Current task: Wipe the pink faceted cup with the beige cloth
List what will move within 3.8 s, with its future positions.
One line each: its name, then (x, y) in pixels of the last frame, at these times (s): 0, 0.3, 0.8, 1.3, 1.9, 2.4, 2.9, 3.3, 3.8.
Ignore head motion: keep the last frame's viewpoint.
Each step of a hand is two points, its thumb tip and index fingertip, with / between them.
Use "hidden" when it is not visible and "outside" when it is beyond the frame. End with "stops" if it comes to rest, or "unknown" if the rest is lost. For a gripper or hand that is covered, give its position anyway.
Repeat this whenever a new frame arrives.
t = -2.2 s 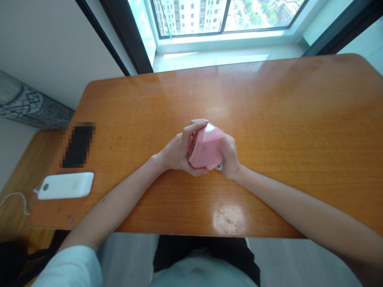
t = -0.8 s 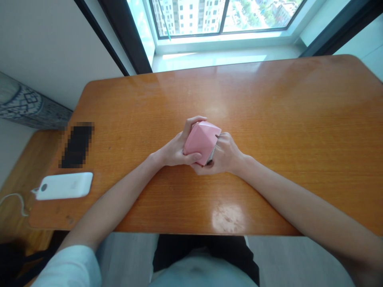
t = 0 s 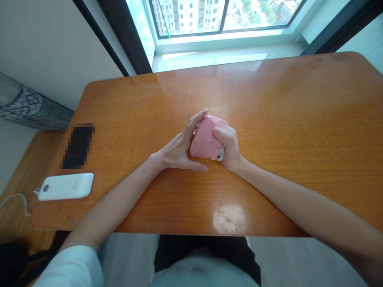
beige cloth: (220, 155) (222, 152) (226, 148) (219, 157) (209, 160) (227, 146) (221, 148) (210, 155) (208, 157)
left hand: (200, 180)/(204, 114) (208, 172)/(208, 116) (209, 172)/(210, 120) (204, 176)/(207, 117) (202, 166)/(211, 117) (205, 181)/(204, 115) (205, 178)/(204, 120) (202, 162)/(208, 119) (205, 158)/(211, 121)

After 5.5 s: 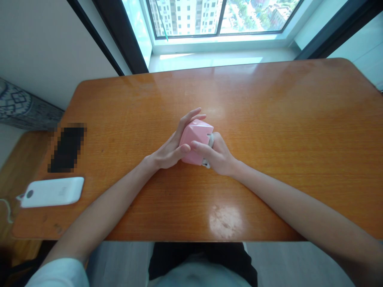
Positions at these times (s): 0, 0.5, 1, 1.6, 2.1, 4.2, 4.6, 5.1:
beige cloth: (208, 155) (210, 156) (215, 150) (208, 162) (206, 158) (211, 159) (209, 157) (206, 160)
left hand: (187, 155)/(200, 112) (200, 170)/(198, 113) (204, 170)/(201, 117) (202, 172)/(203, 122) (197, 173)/(204, 125) (198, 171)/(200, 122) (198, 170)/(202, 124) (195, 168)/(203, 125)
right hand: (189, 143)/(200, 153) (195, 127)/(196, 137) (208, 119)/(192, 133) (204, 129)/(196, 144) (183, 177)/(185, 159) (200, 121)/(188, 137) (187, 153)/(197, 154) (180, 176)/(190, 161)

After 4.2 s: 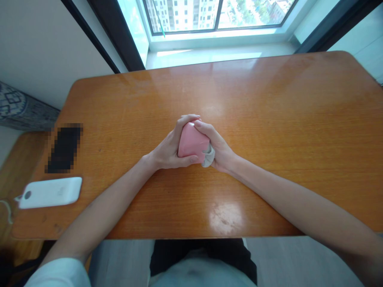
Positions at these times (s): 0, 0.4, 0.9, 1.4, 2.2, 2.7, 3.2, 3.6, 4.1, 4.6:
beige cloth: (209, 156) (206, 154) (204, 157) (203, 158) (206, 158) (208, 153) (211, 149) (208, 153) (206, 151) hidden
left hand: (196, 169)/(197, 119) (196, 168)/(199, 121) (193, 166)/(200, 122) (194, 166)/(201, 120) (194, 167)/(197, 112) (197, 167)/(198, 113) (198, 160)/(201, 116) (196, 161)/(199, 117) (194, 166)/(202, 121) (195, 162)/(202, 118)
right hand: (197, 118)/(186, 134) (184, 150)/(195, 152) (179, 174)/(189, 159) (181, 165)/(192, 159) (183, 136)/(189, 144) unknown

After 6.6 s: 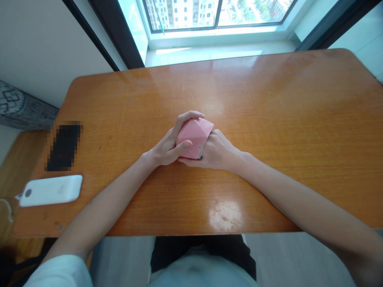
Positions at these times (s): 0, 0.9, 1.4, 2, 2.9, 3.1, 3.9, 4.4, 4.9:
beige cloth: (201, 151) (205, 154) (202, 153) (199, 153) (207, 150) (209, 149) (200, 154) (203, 146) (210, 147)
left hand: (190, 152)/(200, 118) (188, 158)/(196, 110) (193, 159)/(200, 122) (189, 149)/(198, 120) (196, 161)/(198, 112) (195, 157)/(198, 113) (191, 153)/(200, 117) (182, 154)/(194, 109) (192, 151)/(200, 113)
right hand: (180, 160)/(189, 152) (183, 135)/(186, 136) unknown

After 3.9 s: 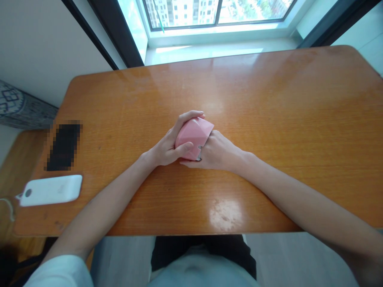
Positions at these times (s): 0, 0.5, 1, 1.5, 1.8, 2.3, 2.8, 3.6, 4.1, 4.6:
beige cloth: (200, 153) (203, 145) (210, 147) (205, 142) (200, 151) (202, 146) (208, 149) (200, 151) (204, 143) (208, 150)
left hand: (191, 152)/(200, 116) (181, 154)/(194, 108) (192, 151)/(200, 112) (186, 146)/(198, 115) (186, 145)/(199, 117) (182, 150)/(196, 110) (192, 154)/(197, 112) (190, 152)/(200, 118) (186, 161)/(197, 112) (192, 158)/(201, 116)
right hand: (181, 161)/(183, 152) (177, 155)/(183, 145) (193, 115)/(188, 122) (178, 156)/(187, 143) (179, 168)/(181, 149) (177, 157)/(184, 148) (196, 112)/(185, 130) (181, 160)/(187, 151) (179, 152)/(187, 147) (202, 109)/(188, 132)

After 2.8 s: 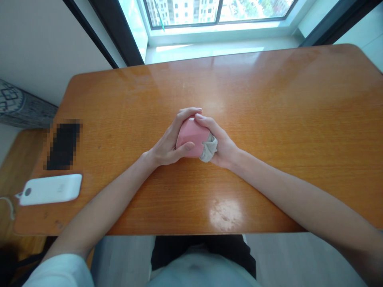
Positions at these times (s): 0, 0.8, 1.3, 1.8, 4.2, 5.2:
beige cloth: (209, 149) (201, 151) (205, 143) (209, 149) (200, 155) (202, 152)
left hand: (193, 153)/(198, 111) (190, 152)/(201, 117) (186, 161)/(198, 111) (192, 157)/(202, 115) (190, 151)/(202, 122) (190, 158)/(201, 116)
right hand: (197, 111)/(186, 130) (182, 160)/(187, 151) (179, 151)/(188, 147) (203, 108)/(189, 131) (178, 171)/(180, 148) unknown

